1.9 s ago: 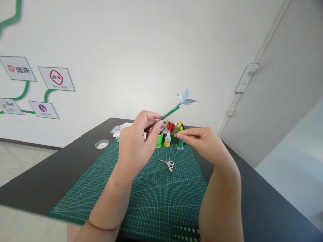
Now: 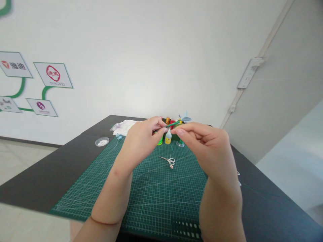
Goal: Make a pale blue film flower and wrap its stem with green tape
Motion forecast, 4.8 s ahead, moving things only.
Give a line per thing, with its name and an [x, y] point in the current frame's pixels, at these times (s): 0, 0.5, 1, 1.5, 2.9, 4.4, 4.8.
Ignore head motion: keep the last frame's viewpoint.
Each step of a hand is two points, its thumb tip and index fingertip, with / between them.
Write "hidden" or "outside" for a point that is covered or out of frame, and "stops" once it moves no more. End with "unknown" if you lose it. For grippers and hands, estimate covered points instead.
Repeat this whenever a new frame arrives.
pale blue film flower on a green-wrapped stick: [174, 124] [186, 166] [193, 166] [197, 168] [177, 110] [175, 119] [175, 118]
left hand: [165, 129]/[166, 131] [170, 162]/[172, 167] [175, 165]/[174, 167] [178, 166]/[178, 167] [168, 120]/[172, 116] [176, 122]/[182, 116] [177, 121]/[183, 114]
right hand: [176, 131]/[171, 137] [194, 123]/[190, 123] [188, 118]/[183, 118] [189, 118]/[183, 117] [191, 114]/[186, 113] [165, 130]/[169, 138] [165, 130]/[168, 136]

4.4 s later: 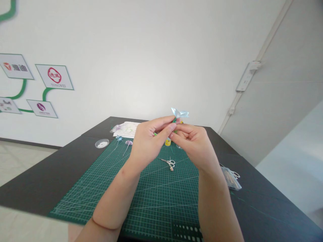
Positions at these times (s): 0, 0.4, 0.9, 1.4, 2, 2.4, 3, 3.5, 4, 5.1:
pale blue film flower on a green-wrapped stick: [174, 122] [175, 121] [176, 130] [173, 130] [169, 126] [169, 126] [167, 126] [167, 125] [179, 126] [171, 119]
left hand: [175, 125]/[182, 119] [176, 124]/[182, 117] [178, 126]/[193, 130] [175, 125]/[178, 133] [175, 125]/[175, 126] [174, 126]/[171, 129] [175, 127]/[165, 128] [176, 126]/[165, 127] [185, 127]/[184, 128] [170, 125]/[179, 119]
right hand: [165, 132]/[169, 140] [165, 132]/[168, 139] [170, 139]/[170, 145] [171, 139]/[168, 148] [168, 135]/[165, 139] [169, 137]/[169, 145] [168, 135]/[171, 144] [168, 135]/[171, 145] [179, 134]/[177, 142] [183, 129]/[178, 131]

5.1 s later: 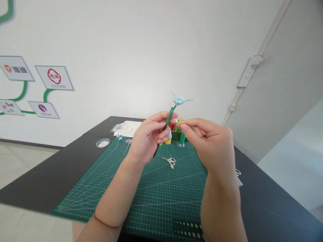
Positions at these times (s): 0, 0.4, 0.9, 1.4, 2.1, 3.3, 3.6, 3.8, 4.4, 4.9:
pale blue film flower on a green-wrapped stick: [170, 116] [177, 114] [187, 154] [200, 179] [176, 124] [181, 111] [182, 111] [180, 109] [182, 143] [192, 171]
left hand: [169, 123]/[178, 117] [175, 123]/[182, 112] [180, 150]/[184, 154] [190, 177]/[190, 176] [165, 132]/[166, 126] [173, 120]/[173, 112] [176, 121]/[176, 127] [174, 119]/[174, 125] [172, 144]/[172, 149] [179, 168]/[175, 172]
right hand: [182, 127]/[177, 129] [182, 130]/[179, 135] [208, 141]/[207, 140] [202, 114]/[195, 112] [180, 129]/[176, 133] [175, 118]/[175, 122] [176, 118]/[176, 122] [177, 120]/[172, 122] [202, 133]/[197, 132] [186, 123]/[179, 118]

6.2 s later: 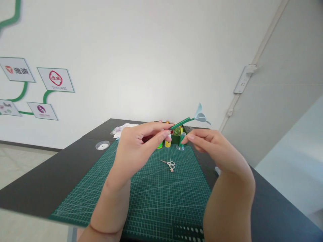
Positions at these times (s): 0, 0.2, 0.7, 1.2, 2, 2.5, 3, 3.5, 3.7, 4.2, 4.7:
pale blue film flower on a green-wrapped stick: [181, 123] [182, 122] [181, 119] [178, 119] [197, 175] [202, 161] [185, 122] [169, 106] [171, 107] [181, 114] [183, 119]
left hand: [168, 131]/[173, 126] [170, 129]/[177, 126] [172, 127]/[178, 121] [171, 126]/[172, 125] [182, 172]/[185, 176] [186, 163]/[186, 164] [174, 131]/[176, 123] [163, 118]/[165, 111] [165, 118]/[166, 112] [175, 124]/[176, 117] [174, 127]/[176, 125]
right hand: [185, 136]/[183, 146] [198, 120]/[200, 126] [181, 140]/[171, 128] [188, 152]/[175, 158] [201, 131]/[189, 130] [189, 134]/[179, 134] [188, 139]/[178, 142] [239, 120]/[216, 116] [232, 119]/[258, 92] [174, 137]/[179, 111] [192, 141]/[180, 140]

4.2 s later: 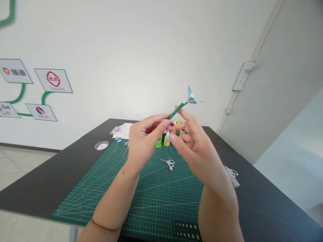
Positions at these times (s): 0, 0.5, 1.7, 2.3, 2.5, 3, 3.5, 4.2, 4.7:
pale blue film flower on a green-wrapped stick: [176, 111] [179, 117] [191, 175] [185, 160] [184, 153] [185, 154] [191, 173] stops
left hand: [170, 122]/[171, 114] [170, 125]/[172, 123] [174, 173]/[173, 175] [169, 158]/[166, 164] [166, 155]/[168, 154] [167, 157]/[167, 156] [173, 168]/[169, 174] [173, 174]/[170, 176] [173, 171]/[170, 174]
right hand: [170, 135]/[174, 109] [187, 138]/[175, 137] [189, 125]/[180, 125] [173, 137]/[166, 140] [172, 138]/[167, 144] [175, 137]/[170, 143] [189, 127]/[178, 126] [200, 123]/[188, 122] unknown

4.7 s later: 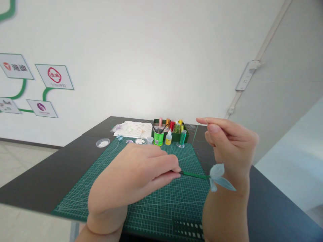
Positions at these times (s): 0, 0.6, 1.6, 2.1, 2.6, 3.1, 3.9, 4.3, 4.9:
pale blue film flower on a green-wrapped stick: [194, 175] [201, 178] [177, 112] [183, 118] [182, 116] [188, 117] [176, 109] [182, 137] [198, 177]
left hand: [177, 172]/[174, 174] [180, 172]/[179, 183] [171, 123]/[170, 121] [178, 127]/[177, 126] [176, 126]/[173, 120] [177, 127]/[182, 132] [165, 118]/[168, 130] [173, 138]/[169, 148] [184, 170]/[179, 182]

